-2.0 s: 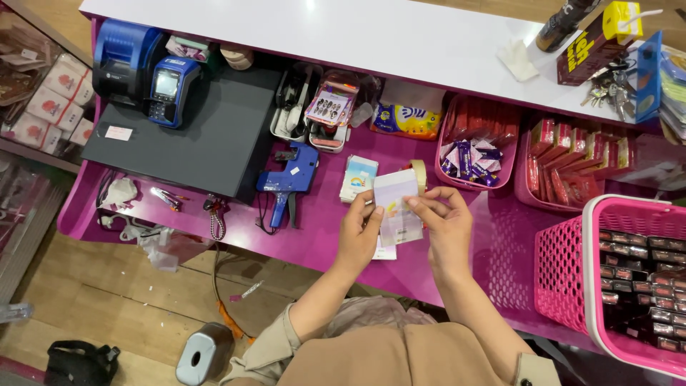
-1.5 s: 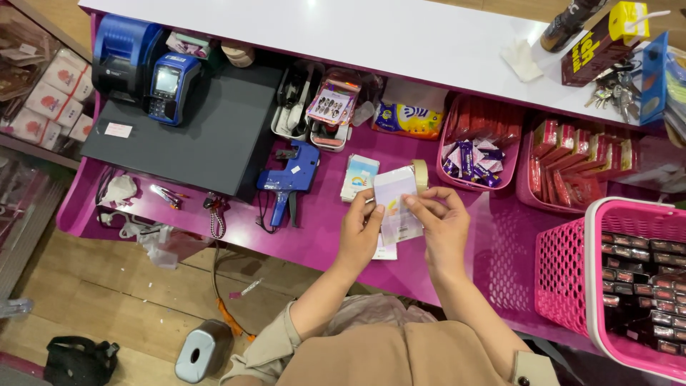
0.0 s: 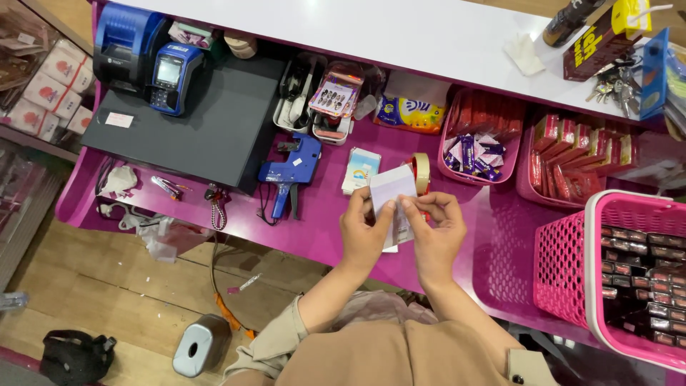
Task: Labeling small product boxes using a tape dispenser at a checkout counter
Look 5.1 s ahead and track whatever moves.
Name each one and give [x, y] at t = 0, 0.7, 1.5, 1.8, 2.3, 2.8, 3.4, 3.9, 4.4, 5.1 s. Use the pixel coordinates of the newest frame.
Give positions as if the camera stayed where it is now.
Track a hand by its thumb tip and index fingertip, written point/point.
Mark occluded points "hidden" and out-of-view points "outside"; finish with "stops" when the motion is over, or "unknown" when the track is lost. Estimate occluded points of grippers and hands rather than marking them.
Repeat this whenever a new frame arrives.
lilac rainbow-print packet: [394, 199] [392, 200] [396, 201] [392, 207] [363, 195] [375, 199] [361, 176] [359, 170] stops
lilac rainbow-print packet: [390, 249] [390, 249] [390, 249] [390, 249] [390, 249] [390, 249] [390, 249] [390, 249] [369, 215] [387, 208]
left hand: [392, 203]/[380, 193] [387, 204]/[376, 201] [391, 206]/[379, 205] [388, 205]/[374, 201] [353, 191]/[341, 181] [362, 221]/[353, 200] [343, 196]/[341, 179] [354, 197]/[347, 196] [370, 227]/[362, 224] [367, 213]/[363, 206]
right hand: [401, 200]/[420, 200] [394, 205]/[415, 207] [397, 201]/[455, 191] [415, 193]/[451, 184] [389, 208]/[404, 187] [390, 218]/[389, 208] [371, 222]/[368, 204] [375, 237]/[380, 222] [385, 239]/[386, 225] [436, 225]/[439, 220]

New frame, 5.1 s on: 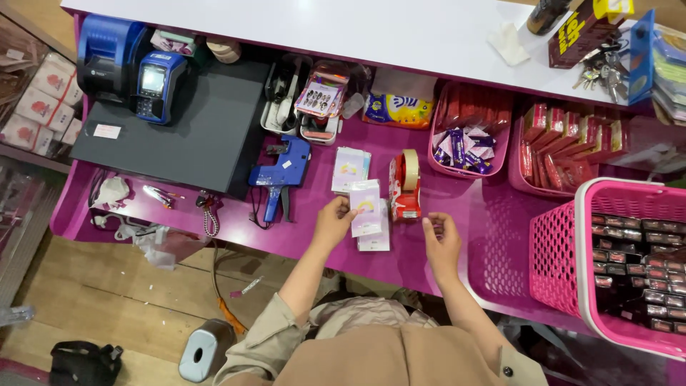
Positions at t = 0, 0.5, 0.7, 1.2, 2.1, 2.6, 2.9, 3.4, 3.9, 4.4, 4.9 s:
right hand: [428, 221]/[431, 216] [416, 206]/[419, 203] [414, 203]/[416, 202] [412, 199]/[413, 205] [410, 198]/[414, 204] [414, 203]/[417, 206] [415, 209]/[419, 207] [411, 211]/[412, 210] [407, 214]/[414, 210] [409, 217]/[432, 213] [410, 218]/[420, 224]

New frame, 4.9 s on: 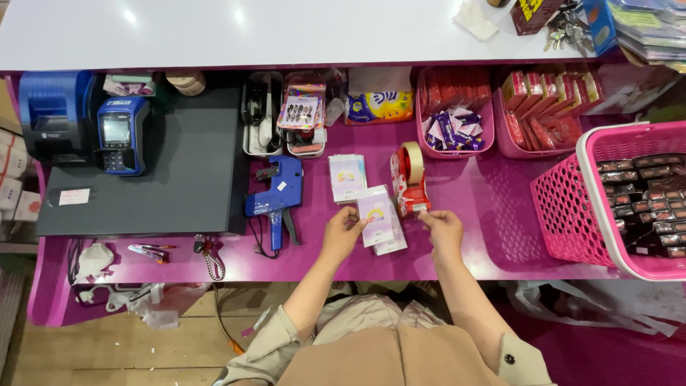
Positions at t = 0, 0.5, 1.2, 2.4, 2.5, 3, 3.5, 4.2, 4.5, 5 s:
left hand: [367, 221]/[363, 216] [364, 220]/[360, 215] [362, 219]/[358, 214] [358, 218]/[355, 212] [360, 217]/[356, 210] [371, 218]/[369, 200] [363, 210]/[368, 202] [368, 214]/[366, 192] stops
right hand: [421, 211]/[432, 214] [420, 213]/[429, 213] [420, 211]/[431, 212] [418, 219]/[424, 218] [416, 218]/[421, 213] [391, 211]/[400, 197] [391, 205]/[396, 198] [381, 207]/[387, 202] [379, 211]/[388, 203] [383, 202]/[392, 195]

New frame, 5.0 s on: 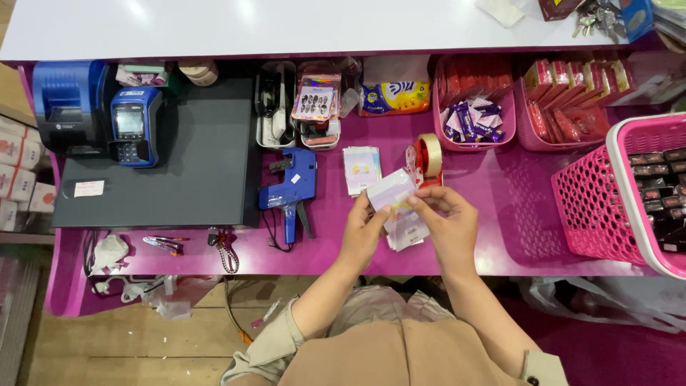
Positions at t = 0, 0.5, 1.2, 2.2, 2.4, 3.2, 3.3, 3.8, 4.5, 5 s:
lilac rainbow-print packet: [394, 202] [398, 200] [396, 200] [396, 199] [394, 198] [393, 192] [393, 191] [393, 192] [380, 190] [361, 190]
left hand: [387, 207]/[381, 185] [389, 201]/[387, 182] [393, 206]/[386, 188] [398, 207]/[390, 196] [392, 206]/[384, 198] [390, 195]/[388, 192] [389, 193]/[389, 191] [388, 194]/[385, 193] [378, 194]/[370, 189] [359, 183]/[348, 169]
right hand: [405, 197]/[415, 189] [406, 196]/[416, 187] [406, 200]/[414, 194] [405, 200]/[409, 200] [402, 199]/[406, 199] [397, 194]/[405, 189] [397, 193]/[403, 191] [399, 190]/[406, 190] [387, 186]/[406, 178] [378, 182]/[394, 167]

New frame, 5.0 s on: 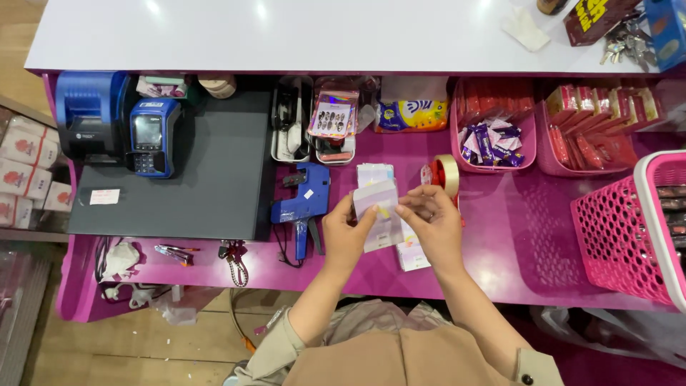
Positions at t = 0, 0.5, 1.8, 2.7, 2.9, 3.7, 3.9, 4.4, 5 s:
lilac rainbow-print packet: [378, 214] [378, 198] [378, 188] stops
lilac rainbow-print packet: [413, 252] [413, 252] [412, 239] [415, 241] [417, 243] [413, 232] stops
left hand: [377, 208]/[366, 193] [378, 216]/[367, 195] [398, 229]/[397, 216] [414, 260]/[413, 226] [411, 251]/[413, 223] [414, 221]/[411, 220] stops
right hand: [397, 207]/[413, 193] [394, 198]/[397, 191] [425, 205]/[417, 197] [453, 239]/[449, 231] [452, 241]/[447, 234] [457, 217]/[459, 215] [449, 217]/[453, 215] [455, 211]/[455, 216] [454, 212]/[455, 217]

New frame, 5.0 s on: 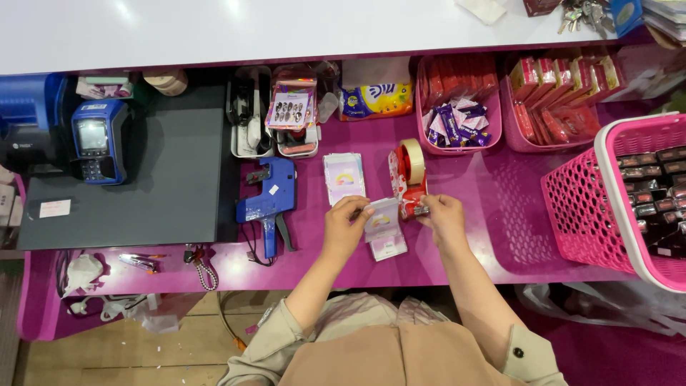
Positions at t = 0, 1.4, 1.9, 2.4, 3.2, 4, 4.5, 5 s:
left hand: [372, 208]/[370, 206] [368, 214]/[365, 211] [365, 214]/[362, 211] [365, 215]/[362, 211] [361, 216]/[358, 214] stops
right hand: [422, 197]/[423, 202] [424, 203]/[427, 205] [418, 202]/[418, 198] [417, 204]/[420, 206] [415, 198]/[415, 206] [413, 205]/[417, 214] stops

